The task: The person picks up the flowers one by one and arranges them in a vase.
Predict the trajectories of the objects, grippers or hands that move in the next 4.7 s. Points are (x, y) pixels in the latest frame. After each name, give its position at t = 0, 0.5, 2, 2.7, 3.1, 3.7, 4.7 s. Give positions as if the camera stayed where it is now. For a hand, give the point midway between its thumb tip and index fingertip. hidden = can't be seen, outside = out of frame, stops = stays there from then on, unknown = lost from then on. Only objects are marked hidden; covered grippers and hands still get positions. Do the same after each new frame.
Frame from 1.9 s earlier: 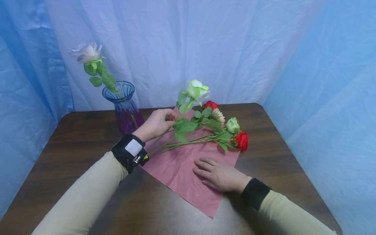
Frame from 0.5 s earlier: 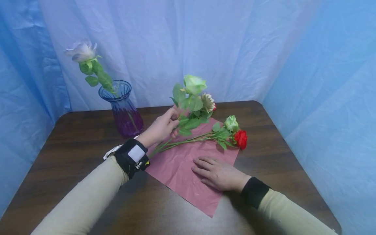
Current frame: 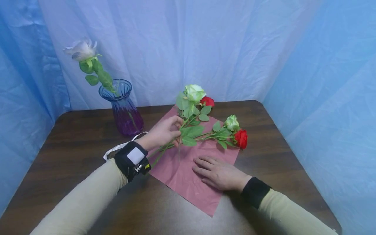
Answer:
pale green rose with long stem: (186, 121) (192, 130) (210, 107) (226, 113) (226, 116) (228, 117) (225, 125)
left hand: (182, 129) (183, 132) (202, 111) (214, 120) (216, 123) (215, 125) (209, 133)

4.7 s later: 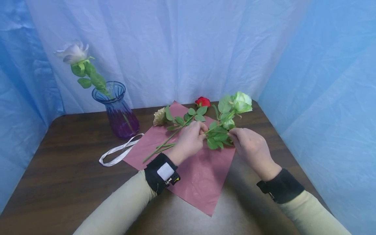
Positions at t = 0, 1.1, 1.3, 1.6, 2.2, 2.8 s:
pale green rose with long stem: (220, 124) (221, 127) (219, 123) (209, 114) (202, 105) (185, 89)
left hand: (204, 133) (202, 133) (200, 131) (195, 124) (186, 114) (173, 96)
right hand: (228, 133) (232, 133) (234, 136) (235, 146) (232, 153) (217, 160)

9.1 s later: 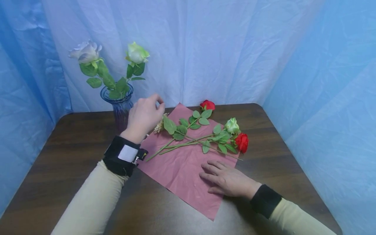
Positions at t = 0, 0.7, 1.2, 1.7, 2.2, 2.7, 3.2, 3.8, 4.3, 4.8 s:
beige sunflower with thin stem: (182, 135) (182, 135) (181, 134) (181, 135) (180, 136) (181, 131) (178, 126) (180, 120) (182, 119) (186, 117)
left hand: (162, 104) (185, 126) (188, 132) (188, 139) (185, 139) (184, 135) (182, 129) (180, 128) (180, 126) (179, 123)

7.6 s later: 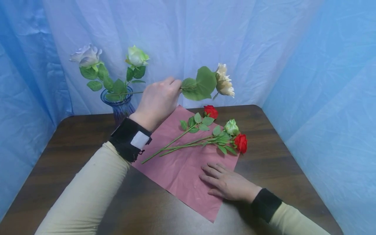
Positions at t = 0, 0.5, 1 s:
beige sunflower with thin stem: (182, 88) (173, 82) (163, 72)
left hand: (177, 90) (169, 85) (161, 74)

